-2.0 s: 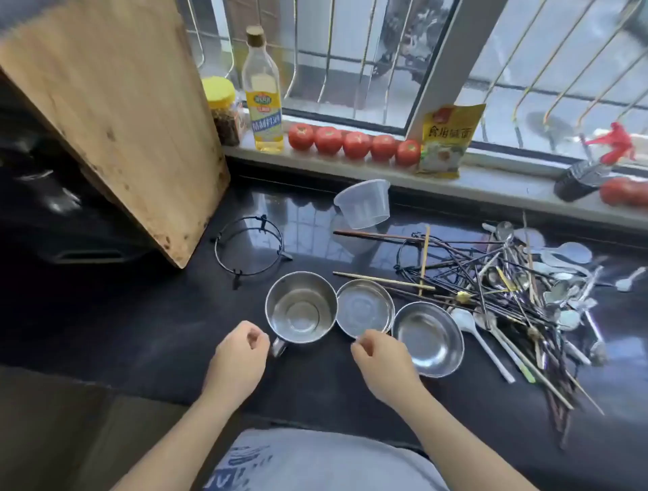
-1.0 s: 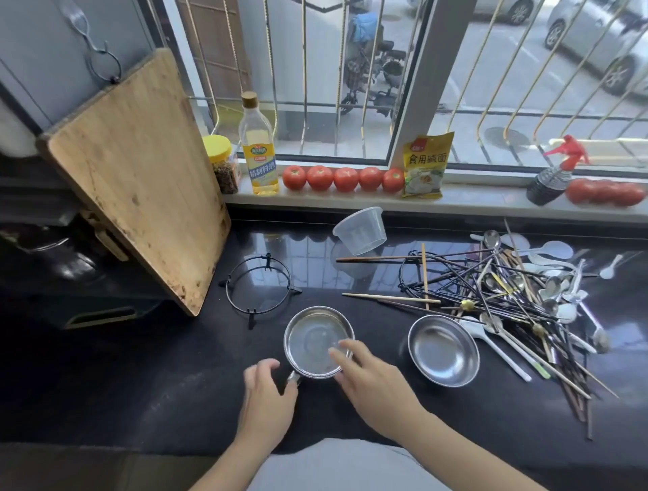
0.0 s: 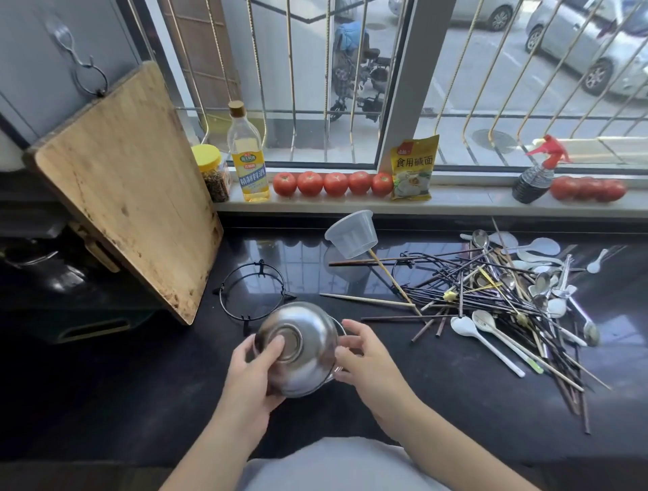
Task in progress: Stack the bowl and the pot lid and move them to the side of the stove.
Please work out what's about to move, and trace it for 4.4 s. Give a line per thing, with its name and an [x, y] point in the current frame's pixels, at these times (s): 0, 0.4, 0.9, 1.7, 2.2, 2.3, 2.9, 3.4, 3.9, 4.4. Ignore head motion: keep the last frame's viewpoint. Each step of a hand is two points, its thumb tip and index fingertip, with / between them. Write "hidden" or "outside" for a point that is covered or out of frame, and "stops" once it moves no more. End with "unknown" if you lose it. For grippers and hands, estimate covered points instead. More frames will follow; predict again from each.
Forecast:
steel pot with handle: [304, 366] [304, 366] [317, 347] [212, 365] [202, 376] stops
steel bowl: [297, 347] [312, 344] [320, 335] [210, 352] [195, 363] stops
black wire burner ring: [420, 280] [420, 280] [420, 280] [420, 280] [420, 280] [420, 280] [420, 271] [437, 247] [459, 272] [433, 267]
left hand: [284, 337]/[276, 331] [301, 325]/[279, 318] [352, 351]/[336, 306] [238, 376]/[221, 324] [339, 359]/[328, 325] [332, 370]/[320, 336] [302, 367]/[300, 347] [301, 375]/[302, 345] stops
right hand: [338, 352]/[336, 327] [365, 360]/[362, 338] [363, 364]/[363, 332] [360, 370]/[356, 359] [401, 337]/[391, 306] [413, 344]/[396, 313] [405, 289]/[404, 278] [423, 259]/[427, 255] [475, 291]/[478, 282] [449, 302]/[451, 289]

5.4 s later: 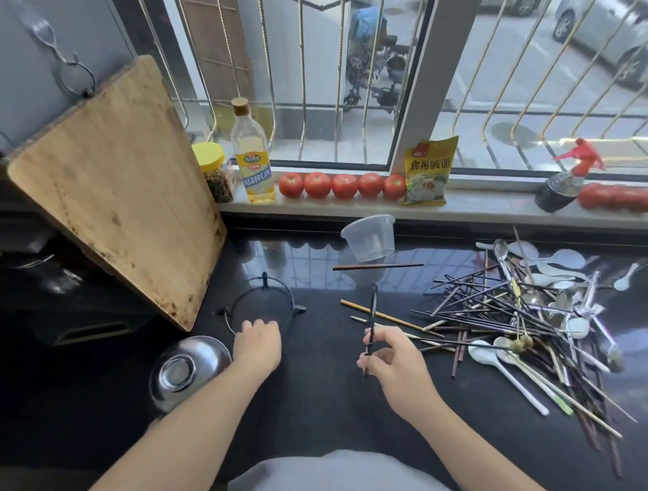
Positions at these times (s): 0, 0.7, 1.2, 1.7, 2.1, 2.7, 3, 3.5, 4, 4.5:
black wire burner ring: [261, 307] [330, 387] [307, 363] [334, 382] stops
black wire burner ring: [372, 329] [357, 349] [330, 389] [336, 386] [349, 384] [338, 380] stops
left hand: [266, 343]/[270, 332] [328, 368]/[336, 360] [268, 385]/[277, 393] [306, 409]/[312, 414] [299, 388]/[305, 390] [294, 378]/[298, 389] [297, 376]/[300, 379] [294, 379]/[300, 371] stops
right hand: [369, 361]/[364, 344] [352, 399]/[337, 388] [361, 376]/[356, 362] [379, 372]/[379, 372] [394, 377]/[382, 376] [375, 372]/[379, 368] [376, 370]/[379, 368] [382, 371]/[378, 367] [382, 373]/[378, 369] [382, 376]/[374, 372]

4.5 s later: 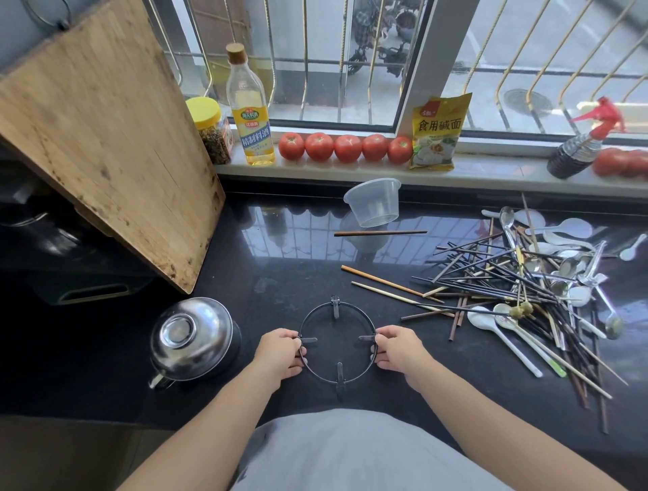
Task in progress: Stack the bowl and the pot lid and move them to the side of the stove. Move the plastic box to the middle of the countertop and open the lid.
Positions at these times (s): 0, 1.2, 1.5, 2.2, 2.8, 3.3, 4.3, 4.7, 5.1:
steel pot with handle: [198, 348] [199, 346] [201, 342] [202, 336] [229, 277] [255, 212] [254, 214] [260, 216] [266, 211]
steel bowl: [191, 337] [192, 336] [196, 332] [196, 326] [221, 260] [246, 192] [246, 193] [254, 195] [261, 189]
black wire burner ring: [337, 343] [337, 329] [322, 307] [276, 247] [264, 228] stops
black wire burner ring: [337, 341] [336, 327] [322, 305] [276, 245] [264, 226] stops
round clear plastic tub: [373, 202] [373, 202] [373, 202] [373, 202] [373, 202] [373, 202] [315, 205] [320, 197] [325, 198]
left hand: [295, 342]/[301, 336] [151, 389]/[143, 367] [179, 363]/[159, 342] [193, 373]/[203, 376] [213, 300]/[222, 304] [241, 220]/[248, 230] [258, 257]/[256, 246] [274, 261]/[271, 247] [297, 250]/[290, 234]
right hand: [381, 338]/[374, 335] [338, 382]/[333, 364] [330, 351]/[323, 319] [285, 286]/[274, 259] [305, 262]/[303, 236] [393, 249]/[393, 229] [350, 245]/[334, 229] [345, 226]/[340, 212] [341, 228]/[338, 203]

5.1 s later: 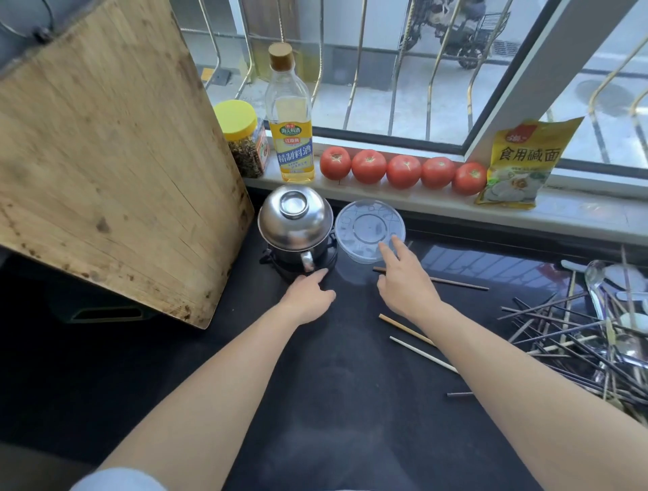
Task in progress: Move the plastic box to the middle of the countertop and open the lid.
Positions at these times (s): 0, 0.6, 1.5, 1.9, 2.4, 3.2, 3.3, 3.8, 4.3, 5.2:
steel bowl: [295, 216] [285, 215] [278, 216] stops
round clear plastic tub: [370, 232] [369, 232] [356, 232] stops
brown wooden chopstick: [434, 279] [434, 279] [434, 279] [434, 279] [434, 279] [434, 279] [434, 279] [426, 233] [453, 344] [551, 413]
tan bamboo chopstick: [413, 333] [413, 333] [465, 367] [454, 326] [482, 350] [496, 320] [513, 301] [505, 275] stops
pale wooden chopstick: [432, 358] [432, 358] [392, 327] [499, 383] [517, 396] [513, 377] [518, 375] [505, 377] stops
left hand: [330, 294]/[323, 269] [291, 308]/[288, 268] [299, 355]/[292, 328] [368, 420]/[361, 382] [505, 470]/[480, 424] [542, 357]/[528, 346] [556, 361]/[533, 338] [451, 254]/[443, 238] [456, 322]/[455, 320] outside
right hand: [385, 274]/[384, 242] [387, 271]/[382, 241] [397, 329]/[393, 312] [459, 386]/[467, 354] outside outside outside [625, 471]/[631, 423] outside outside

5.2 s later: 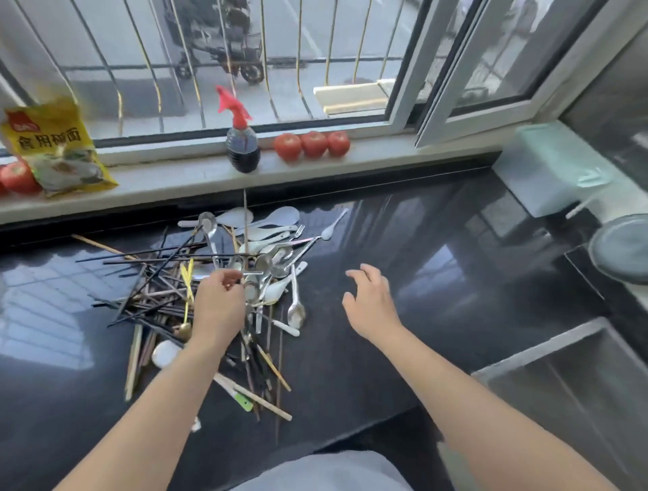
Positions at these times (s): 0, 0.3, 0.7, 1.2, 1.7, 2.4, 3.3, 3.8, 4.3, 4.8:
clear rectangular plastic box: [542, 177] [542, 177] [542, 177] [539, 178] [505, 213] [439, 265] [165, 427] [82, 436] [63, 351] outside
green plastic box lid: [562, 154] [562, 154] [562, 154] [557, 161] [519, 198] [444, 253] [158, 426] [61, 436] [42, 344] outside
left hand: [234, 285]/[242, 270] [365, 267]/[367, 260] [401, 227]/[400, 224] [407, 229]/[405, 228] [441, 244]/[444, 244] [445, 257]/[445, 254] outside outside outside outside
right hand: [351, 292]/[350, 273] [461, 246]/[459, 232] [515, 201]/[521, 192] [545, 201]/[561, 191] [512, 241]/[507, 230] [486, 238]/[482, 254] [259, 379]/[238, 356] [187, 391]/[180, 384] [111, 364]/[125, 369] outside

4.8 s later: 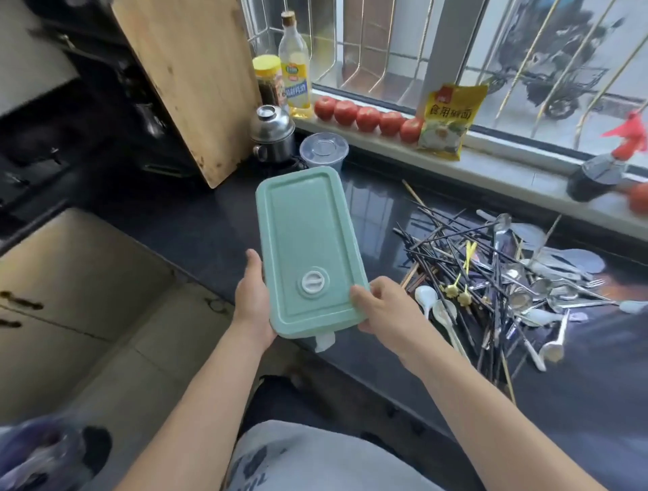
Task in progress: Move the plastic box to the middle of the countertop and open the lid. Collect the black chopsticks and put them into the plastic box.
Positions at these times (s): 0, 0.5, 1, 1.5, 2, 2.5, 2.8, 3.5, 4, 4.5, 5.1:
clear rectangular plastic box: [310, 261] [254, 221] [262, 216] [273, 220] [273, 220] [273, 220] [273, 220] [273, 220] [273, 220] hidden hidden
green plastic box lid: [310, 250] [320, 200] [333, 258] [316, 255] stops
long cream chopstick: [479, 384] [479, 384] [479, 384] [457, 345] [448, 367] [439, 390] [439, 390] [422, 311] [394, 300] stops
black chopstick: hidden hidden hidden hidden [429, 278] [425, 302] [400, 280] [385, 284] [407, 290] [410, 297] [411, 303]
black chopstick: hidden hidden hidden hidden hidden hidden hidden hidden [500, 363] [422, 323] [415, 301]
black chopstick: hidden hidden hidden hidden hidden hidden hidden hidden [463, 405] [463, 405] [488, 362]
left hand: [253, 250]/[289, 257] [215, 225]/[215, 222] [232, 197]/[232, 186] [380, 311]/[394, 301] [374, 297]/[390, 284] [380, 295]/[392, 289] [410, 279]/[420, 292] [397, 279]/[391, 292] [417, 286]/[411, 302] [418, 284]/[442, 295] [424, 295]/[435, 302]
right hand: [352, 285]/[361, 302] [329, 213]/[315, 209] [294, 279]/[297, 277] [472, 364]/[465, 351] [442, 303]/[449, 299] [458, 338]/[455, 341] [410, 319]/[411, 318] [447, 318]/[446, 317] [504, 326]/[508, 339] [428, 329]/[422, 341] [505, 355]/[506, 363]

